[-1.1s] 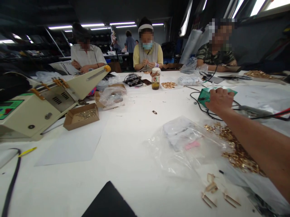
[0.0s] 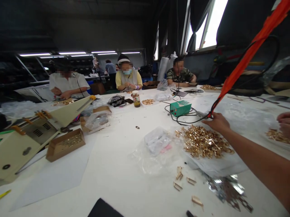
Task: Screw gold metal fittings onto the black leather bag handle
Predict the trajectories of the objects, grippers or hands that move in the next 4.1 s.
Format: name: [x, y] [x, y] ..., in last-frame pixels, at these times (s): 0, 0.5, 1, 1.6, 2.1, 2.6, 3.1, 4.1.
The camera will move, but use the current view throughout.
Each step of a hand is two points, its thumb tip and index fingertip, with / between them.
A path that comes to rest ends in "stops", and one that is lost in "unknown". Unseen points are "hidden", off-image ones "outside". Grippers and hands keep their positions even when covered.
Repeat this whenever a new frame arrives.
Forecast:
grey electric screwdriver: [203, 115] [217, 112] outside outside hidden outside outside outside
right hand: [202, 121]/[209, 118] [214, 110]/[217, 111] outside outside outside outside outside outside

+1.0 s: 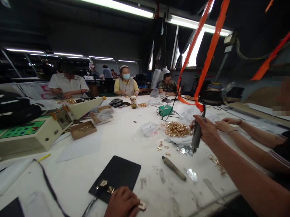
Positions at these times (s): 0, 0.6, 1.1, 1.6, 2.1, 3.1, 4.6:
grey electric screwdriver: [197, 134] [192, 157] [186, 153] [165, 151] [164, 149] [162, 153] [153, 171]
right hand: [195, 116]/[194, 118] [185, 149]/[187, 145] [173, 153]/[178, 154] [154, 154]/[159, 155] [152, 152]/[157, 153] [152, 155]/[158, 158] [144, 171]/[151, 175]

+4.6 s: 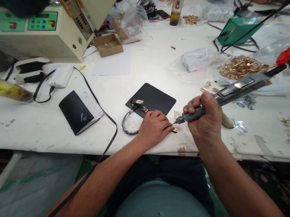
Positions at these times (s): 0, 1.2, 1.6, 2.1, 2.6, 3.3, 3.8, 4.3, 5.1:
grey electric screwdriver: [224, 96] [224, 97] [225, 97] [231, 102] [228, 103] [228, 105] [223, 106] [221, 110] [240, 107]
right hand: [204, 93]/[203, 103] [200, 96]/[201, 105] [202, 95]/[201, 106] [204, 102]/[206, 111] [198, 104]/[200, 112] [190, 108]/[195, 114] [183, 113]/[189, 117] [179, 118]/[187, 122] [205, 112]/[205, 116]

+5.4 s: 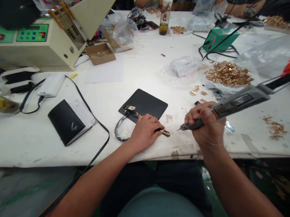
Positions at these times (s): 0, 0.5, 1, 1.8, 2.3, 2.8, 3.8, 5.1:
grey electric screwdriver: [228, 107] [240, 89] [225, 84] [224, 85] [229, 92] [214, 100] [213, 100] [208, 105]
right hand: [202, 109]/[201, 114] [213, 84]/[215, 90] [201, 81]/[202, 86] [198, 81]/[200, 86] [199, 88]/[200, 97] [181, 102]/[184, 108] [180, 102]/[183, 107] [172, 110]/[175, 112]

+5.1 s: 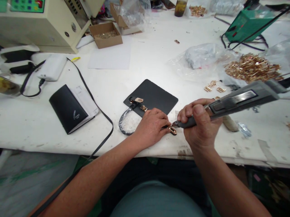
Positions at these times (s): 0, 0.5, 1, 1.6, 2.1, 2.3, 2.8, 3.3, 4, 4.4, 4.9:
grey electric screwdriver: [231, 104] [220, 103] [210, 102] [212, 101] [264, 119] stops
gold oblong metal fitting: [173, 130] [173, 130] [173, 130] [173, 130] [173, 130] [172, 130] [171, 128] [180, 126] stops
left hand: [172, 130]/[172, 127] [171, 129]/[169, 128] [170, 130]/[169, 128] [170, 130]/[171, 127] [169, 130]/[171, 127] [170, 129]/[171, 126] [169, 128]/[170, 126] [169, 128]/[171, 126] [169, 128]/[171, 126] [169, 128]/[172, 124] [162, 131]/[169, 125]

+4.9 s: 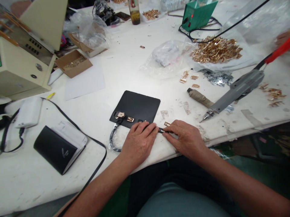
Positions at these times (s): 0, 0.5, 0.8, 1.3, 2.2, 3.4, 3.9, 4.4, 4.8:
gold oblong metal fitting: [168, 124] [168, 125] [167, 125] [168, 125] [165, 126] [161, 132] [164, 132] [163, 129] [173, 121]
left hand: [154, 137]/[159, 129] [155, 138]/[159, 129] [156, 137]/[160, 130] [156, 138]/[160, 133] [156, 138]/[159, 134] [158, 136]/[158, 132] [161, 135]/[161, 130] [160, 134]/[160, 124] [159, 133]/[161, 130]
right hand: [166, 133]/[165, 131] [170, 130]/[168, 126] [172, 127]/[171, 126] [173, 127]/[171, 125] [168, 128]/[168, 126] [165, 132]/[163, 133] [169, 136]/[167, 131] [169, 132]/[168, 131] [177, 125]/[177, 123]

